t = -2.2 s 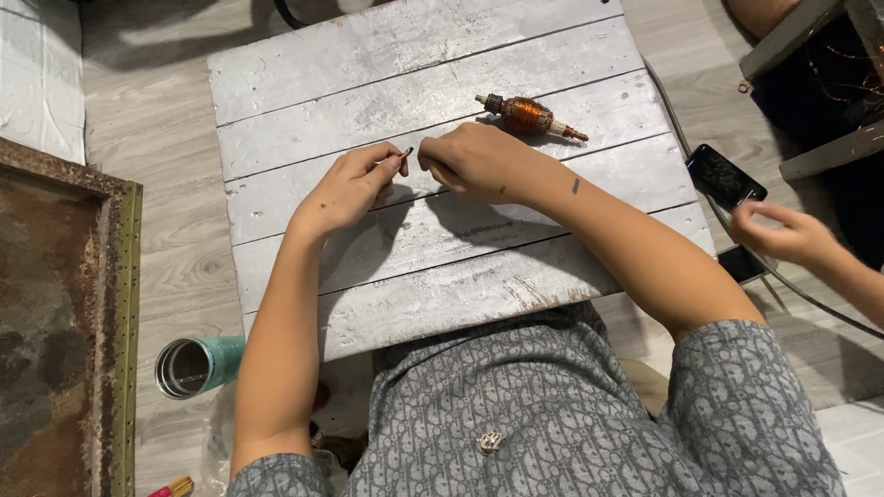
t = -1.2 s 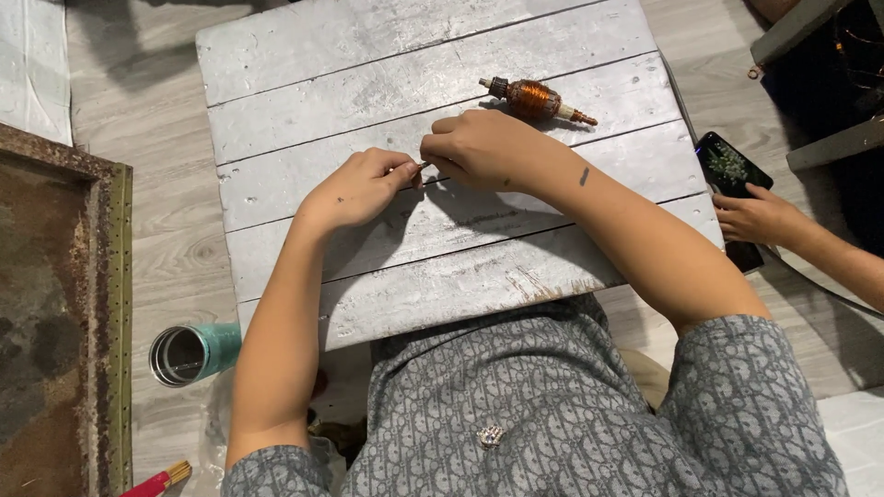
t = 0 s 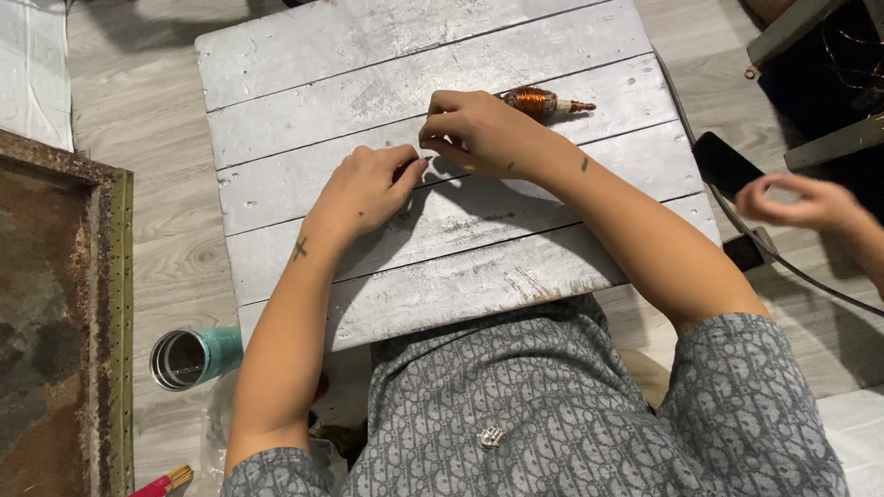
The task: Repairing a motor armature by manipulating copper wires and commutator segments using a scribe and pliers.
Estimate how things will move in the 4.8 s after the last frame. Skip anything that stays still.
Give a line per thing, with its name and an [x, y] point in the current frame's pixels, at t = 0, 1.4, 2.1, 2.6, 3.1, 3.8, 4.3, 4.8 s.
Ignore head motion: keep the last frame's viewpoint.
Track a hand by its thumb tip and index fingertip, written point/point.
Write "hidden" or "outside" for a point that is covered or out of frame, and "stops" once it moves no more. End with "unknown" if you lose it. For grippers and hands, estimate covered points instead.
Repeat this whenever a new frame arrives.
thin metal rod wound with copper wire: [416, 164] [414, 149] [419, 170] [422, 166] [414, 144] [417, 135] [395, 128] [344, 111]
copper-wound motor armature: [532, 102] [532, 102] [532, 102] [532, 102] [532, 102] [511, 105] [516, 101] [493, 91]
left hand: [419, 166]/[413, 180] [417, 151]/[420, 159] [428, 179]/[431, 185] [428, 173]/[436, 183] [419, 141]/[430, 156] [428, 132]/[427, 164] [404, 121]/[402, 155] [345, 99]/[354, 128]
right hand: [434, 148]/[429, 145] [435, 144]/[429, 143] [439, 148]/[434, 147] [444, 147]/[432, 149] [448, 143]/[445, 141] [516, 131]/[510, 108] [523, 126]/[504, 103] [492, 109]/[467, 79]

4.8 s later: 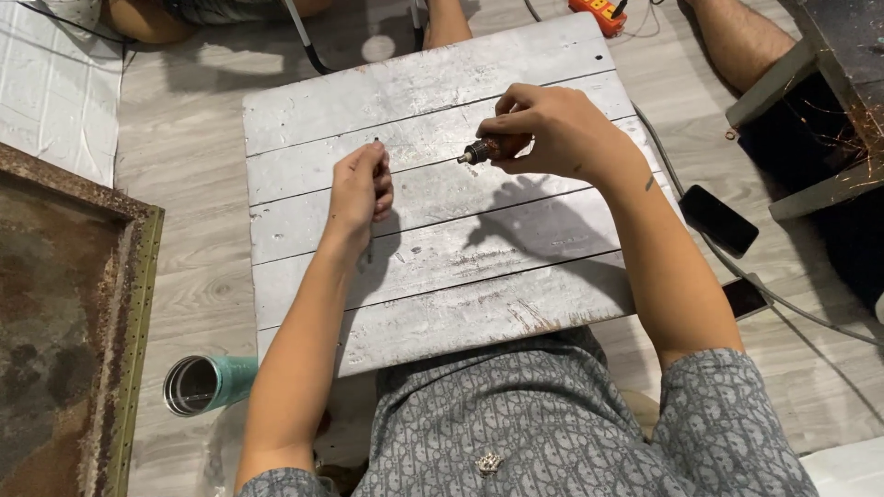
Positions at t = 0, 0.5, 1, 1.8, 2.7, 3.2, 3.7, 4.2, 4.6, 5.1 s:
thin metal rod wound with copper wire: [376, 155] [352, 142] [400, 180] [330, 137] [248, 181] [357, 192] [409, 185] [433, 212] [407, 169] [431, 214]
copper-wound motor armature: [506, 144] [485, 168] [512, 100] [488, 167] [541, 117] [544, 126] stops
left hand: [377, 144]/[383, 169] [361, 137]/[368, 166] [417, 181]/[416, 198] [340, 127]/[349, 147] [187, 116]/[221, 131] [375, 144]/[380, 164] [436, 189]/[426, 191] [447, 220]/[444, 222] [408, 168]/[419, 177] [430, 216]/[432, 214]
right hand: [503, 159]/[484, 133] [477, 171]/[466, 160] [493, 120]/[500, 81] [489, 173]/[468, 155] [540, 137]/[533, 100] [509, 128]/[513, 76] [443, 176]/[434, 187] [447, 177]/[444, 178] [444, 175]/[430, 171] [448, 182]/[447, 176]

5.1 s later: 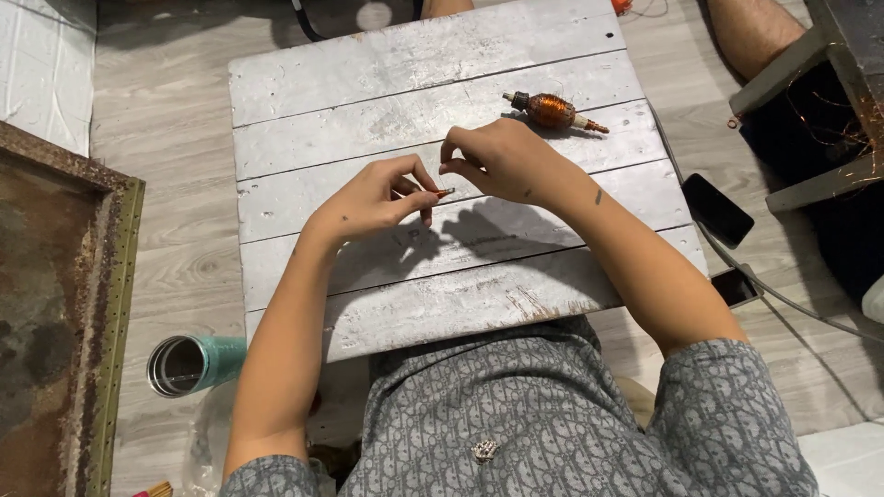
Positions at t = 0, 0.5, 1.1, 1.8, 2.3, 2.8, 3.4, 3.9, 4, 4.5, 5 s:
thin metal rod wound with copper wire: [432, 196] [414, 166] [417, 171] [438, 194] [423, 155] [420, 155] [407, 145] [433, 199] [418, 181] [433, 200] [409, 142]
left hand: [432, 198]/[433, 195] [414, 161]/[418, 161] [418, 166]/[414, 168] [438, 190]/[441, 188] [417, 154]/[421, 145] [417, 154]/[416, 146] [407, 148]/[404, 146] [434, 199]/[436, 201] [423, 176]/[424, 175] [434, 199]/[421, 184] [407, 140]/[418, 148]
right hand: [451, 162]/[451, 156] [446, 150]/[440, 150] [443, 150]/[443, 152] [450, 162]/[455, 158] [451, 150]/[451, 147] [457, 161]/[444, 154] [443, 166]/[441, 160] [449, 169]/[438, 158] [446, 174]/[430, 163] [450, 161]/[443, 164] [436, 146]/[439, 141]

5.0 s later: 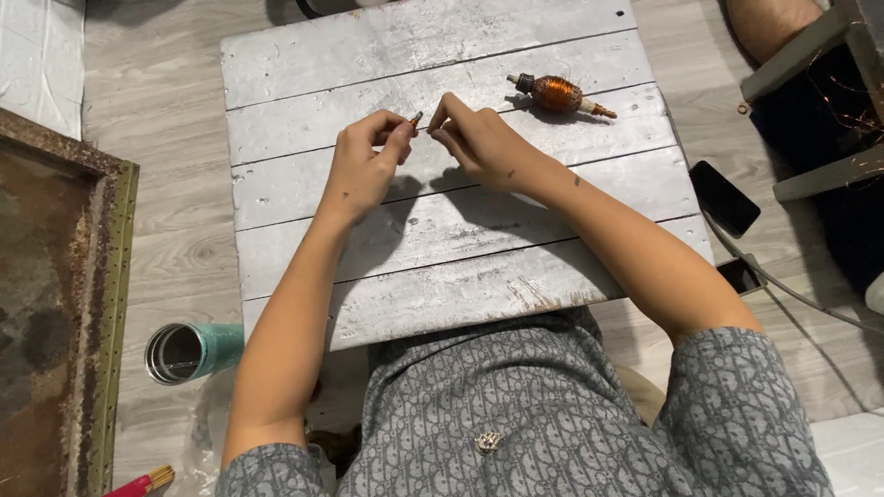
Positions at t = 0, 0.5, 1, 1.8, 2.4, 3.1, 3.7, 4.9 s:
thin metal rod wound with copper wire: [407, 127] [428, 169] [413, 134] [417, 156] [404, 127] [400, 152] [406, 140] [394, 130]
left hand: [405, 126]/[417, 134] [431, 174]/[437, 178] [418, 138]/[419, 128] [418, 157]/[424, 157] [401, 121]/[416, 139] [362, 108]/[385, 110] [374, 109]/[393, 106] [396, 120]/[413, 136]
right hand: [435, 132]/[438, 126] [451, 147]/[439, 153] [444, 137]/[444, 135] [456, 149]/[439, 144] [450, 125]/[451, 127] [433, 187]/[413, 195] [437, 174]/[427, 165] [449, 128]/[440, 131]

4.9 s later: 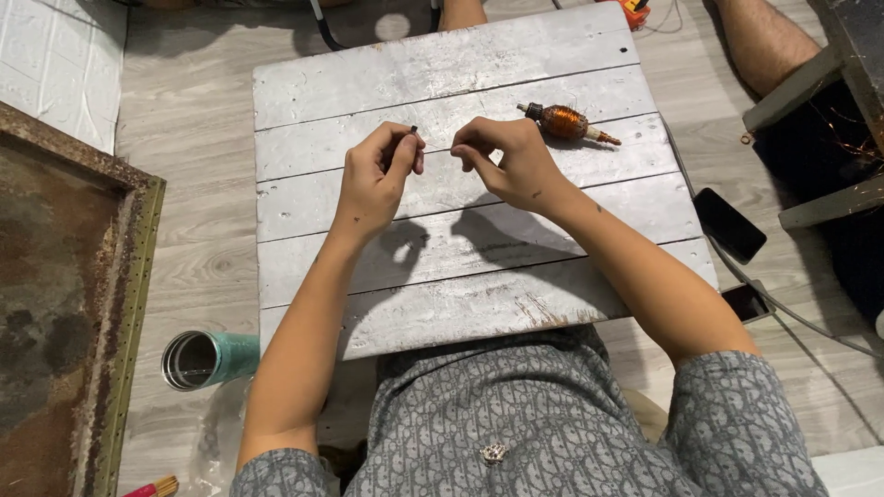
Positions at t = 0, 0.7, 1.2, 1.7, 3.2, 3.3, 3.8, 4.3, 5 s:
thin metal rod wound with copper wire: [407, 144] [405, 157] [438, 185] [425, 166] [389, 171] [391, 172] [406, 169] [418, 158] [420, 168]
left hand: [410, 135]/[425, 150] [415, 150]/[414, 145] [441, 191]/[446, 181] [426, 170]/[425, 146] [387, 127]/[401, 129] [382, 125]/[396, 125] [378, 122]/[387, 116] [386, 115]/[391, 102] [392, 130]/[405, 122]
right hand: [459, 143]/[451, 146] [441, 155]/[434, 157] [455, 169]/[456, 161] [449, 167]/[450, 165] [435, 183]/[424, 164] [425, 196]/[406, 196] [431, 209]/[418, 212] [437, 187]/[425, 174] [438, 199]/[426, 192]

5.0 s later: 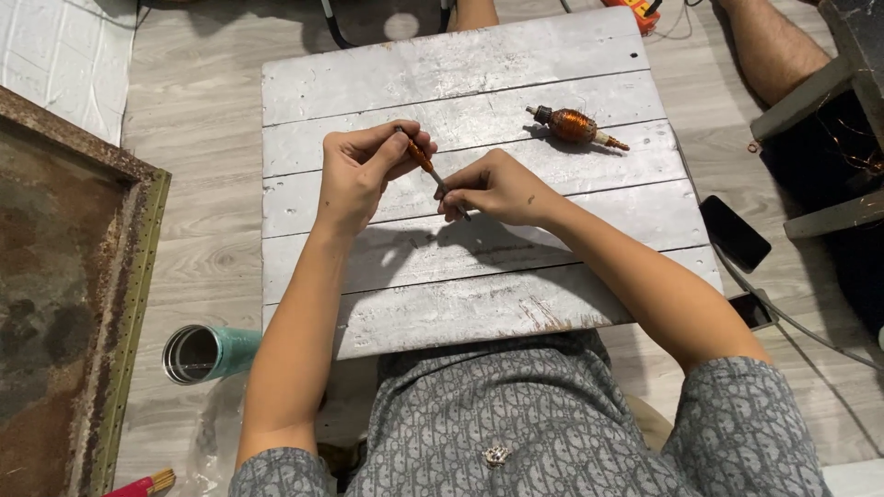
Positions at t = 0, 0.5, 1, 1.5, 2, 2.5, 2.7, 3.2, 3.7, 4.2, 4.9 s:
thin metal rod wound with copper wire: [431, 170] [435, 176] [441, 180] [441, 169] [446, 178] [450, 172] [450, 169] [442, 185] [428, 178] [422, 204] [422, 203]
left hand: [405, 132]/[418, 125] [411, 138]/[427, 132] [426, 145]/[434, 134] [437, 138]/[437, 119] [431, 139]/[444, 135] [436, 139]/[441, 135] [437, 137]/[443, 131] [409, 142]/[422, 150] [397, 126]/[410, 136] [405, 146]/[381, 182] [408, 142]/[368, 182]
right hand: [448, 201]/[435, 195] [444, 198]/[434, 193] [447, 202]/[436, 190] [440, 191]/[439, 172] [445, 188]/[427, 191] [455, 188]/[440, 183] [458, 181]/[447, 173] [458, 186]/[438, 212] [442, 182]/[457, 209] [428, 204]/[437, 234] [426, 206]/[446, 233]

